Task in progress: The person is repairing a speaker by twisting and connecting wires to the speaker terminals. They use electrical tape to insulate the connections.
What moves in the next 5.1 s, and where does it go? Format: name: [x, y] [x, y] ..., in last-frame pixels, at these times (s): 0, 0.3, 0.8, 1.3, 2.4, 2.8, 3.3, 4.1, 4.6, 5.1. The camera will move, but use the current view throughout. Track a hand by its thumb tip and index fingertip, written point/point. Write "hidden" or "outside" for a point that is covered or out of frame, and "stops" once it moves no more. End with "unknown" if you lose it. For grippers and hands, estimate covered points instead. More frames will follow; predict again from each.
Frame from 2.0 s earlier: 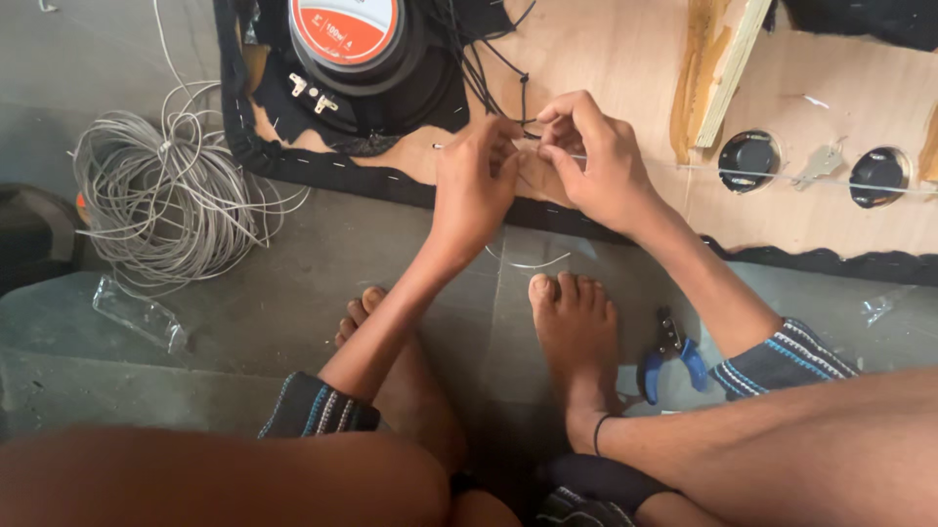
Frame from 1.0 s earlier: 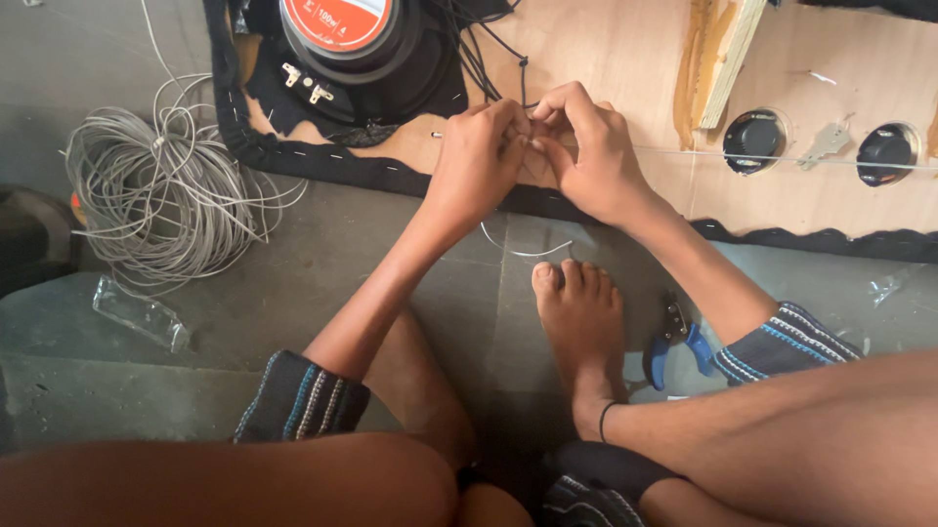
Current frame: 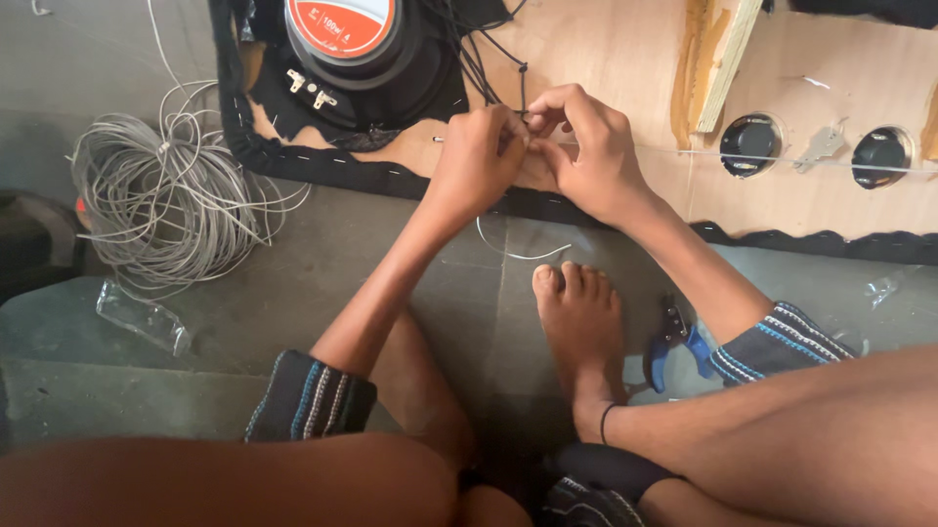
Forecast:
right hand: [535, 143]/[541, 111] [536, 139]/[535, 105] [538, 139]/[532, 107] [540, 138]/[536, 104] [544, 126]/[562, 90] [542, 125]/[558, 90] [546, 136]/[568, 93] [543, 134]/[538, 88] [545, 135]/[542, 100] [558, 140]/[562, 120]

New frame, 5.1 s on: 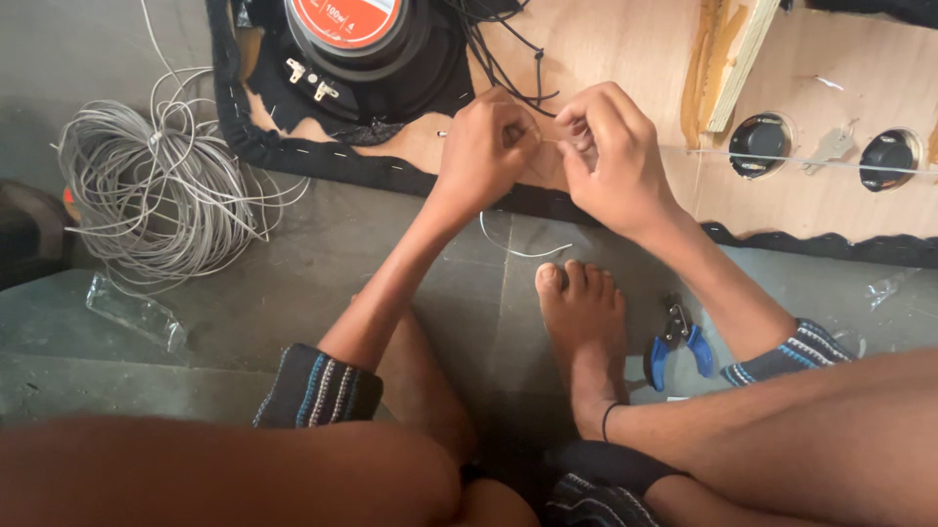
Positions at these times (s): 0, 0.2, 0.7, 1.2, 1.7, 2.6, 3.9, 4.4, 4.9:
thin white speaker wire: [548, 141] [545, 139] [551, 133] [556, 133] [578, 159] [577, 154] [561, 148] [569, 154] [572, 151]
left hand: [535, 135]/[528, 133] [533, 136]/[530, 133] [543, 168]/[550, 144] [519, 154]/[533, 127] [542, 133]/[549, 144] [547, 142]/[561, 136] [531, 118]/[550, 106] [544, 147]/[562, 139] [532, 150]/[532, 144]
right hand: [564, 143]/[570, 123] [552, 153]/[556, 128] [554, 132]/[557, 123] [602, 118]/[599, 111] [615, 136]/[621, 124] [581, 160]/[596, 142] [555, 156]/[572, 153] stops

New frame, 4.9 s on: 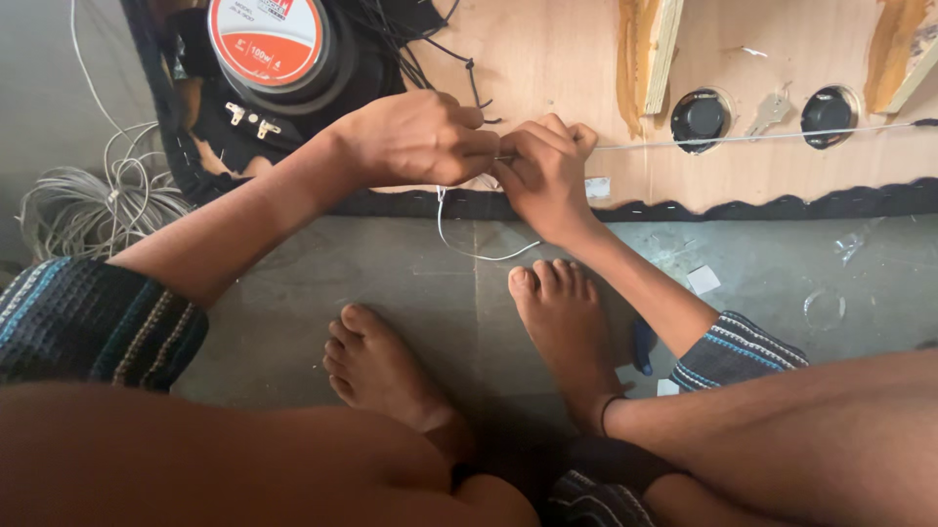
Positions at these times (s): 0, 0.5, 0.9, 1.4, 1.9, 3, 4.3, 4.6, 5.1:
left hand: [457, 161]/[454, 156] [479, 164]/[462, 154] [467, 115]/[473, 118] [482, 162]/[493, 158] [472, 155]/[485, 149] [468, 146]/[480, 151] [481, 155]/[489, 149] [479, 153]/[473, 148] [455, 143]/[448, 134]

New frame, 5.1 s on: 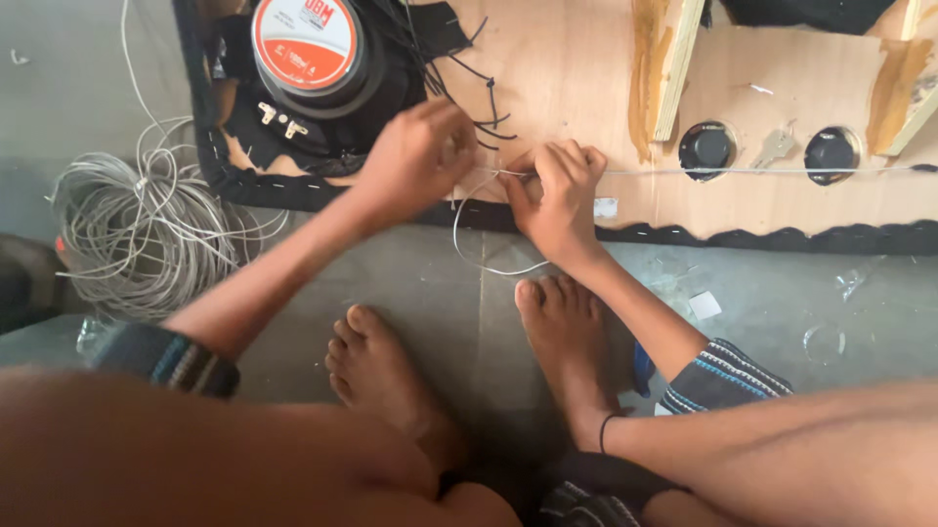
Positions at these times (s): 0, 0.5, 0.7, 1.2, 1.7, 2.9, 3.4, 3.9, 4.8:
thin white speaker wire: [501, 171] [514, 164] [516, 163] [532, 170] [542, 152] [548, 173] stops
roll of black electrical tape: hidden hidden hidden hidden hidden [617, 230] [593, 213] [568, 214] hidden
left hand: [472, 155]/[465, 146] [486, 169]/[481, 160] [480, 158]/[482, 145] [480, 163]/[488, 151] [494, 158]/[486, 165] [617, 259]/[624, 210] [541, 203]/[542, 192] [525, 213]/[510, 198] [379, 342]/[369, 336]
right hand: [505, 177]/[518, 175] [507, 160]/[503, 143] [505, 154]/[503, 141] [572, 152]/[563, 125] [568, 308]/[569, 318] [647, 263]/[639, 244] [600, 226]/[599, 212] [581, 249]/[590, 203] [581, 335]/[588, 324]

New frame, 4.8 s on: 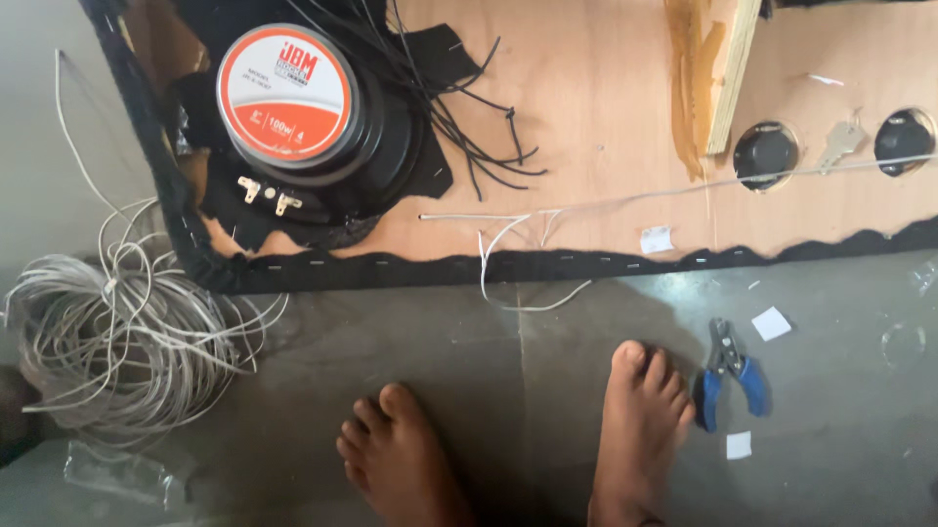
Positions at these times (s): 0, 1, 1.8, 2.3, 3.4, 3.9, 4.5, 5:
thin white speaker wire: [572, 209] [572, 209] [572, 209] [551, 200] [533, 200] [529, 194] [539, 185] [532, 190]
strip of black tape: hidden hidden [604, 249] [601, 173] [520, 180] [518, 184] [534, 186] [529, 206]
left hand: [408, 416]/[396, 410] [457, 396]/[437, 402] [546, 280]/[539, 238] [529, 227]/[517, 195] [518, 213]/[509, 214] [512, 211]/[502, 185] [518, 184]/[509, 194] [518, 209]/[512, 200]
right hand: [630, 379]/[636, 365] [556, 380]/[531, 352] [625, 233]/[633, 234] [596, 199]/[604, 181] [533, 207]/[526, 153] [536, 217]/[538, 208] [538, 221]/[539, 196] [546, 216]/[542, 206]

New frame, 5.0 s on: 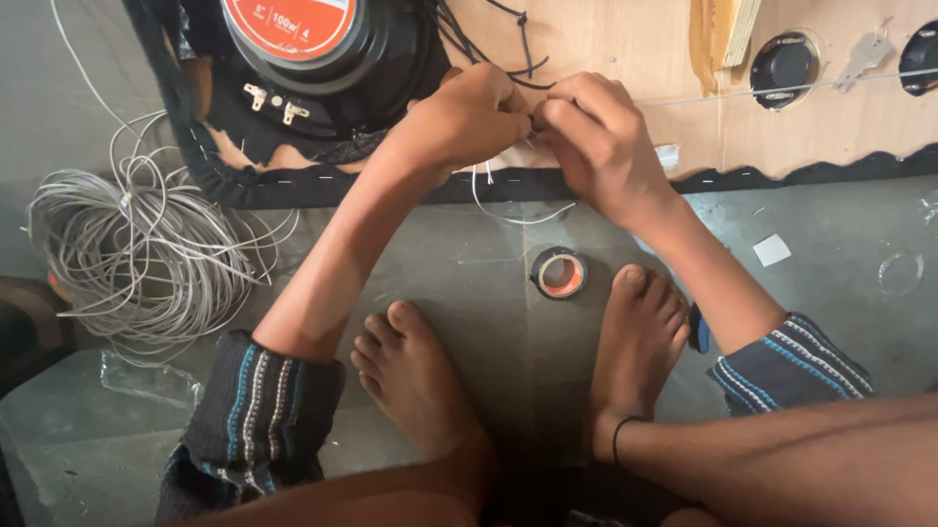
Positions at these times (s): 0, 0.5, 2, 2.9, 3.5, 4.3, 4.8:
thin white speaker wire: [533, 124] [537, 121] [533, 110] [538, 117] [556, 111] [543, 120] [553, 116]
strip of black tape: [533, 123] [544, 114] [536, 94] [538, 117] [558, 84] [537, 121] [537, 132]
left hand: [522, 129]/[515, 123] [527, 130]/[523, 115] [510, 95]/[499, 59] [525, 110]/[530, 105] [542, 103]/[531, 109] [529, 105]/[530, 106] [530, 118]/[522, 125]
right hand: [550, 130]/[547, 115] [569, 112]/[560, 109] [553, 120]/[546, 109] [556, 121]/[557, 109] [576, 68]/[574, 72] [558, 122]/[556, 118] [565, 120]/[562, 96]

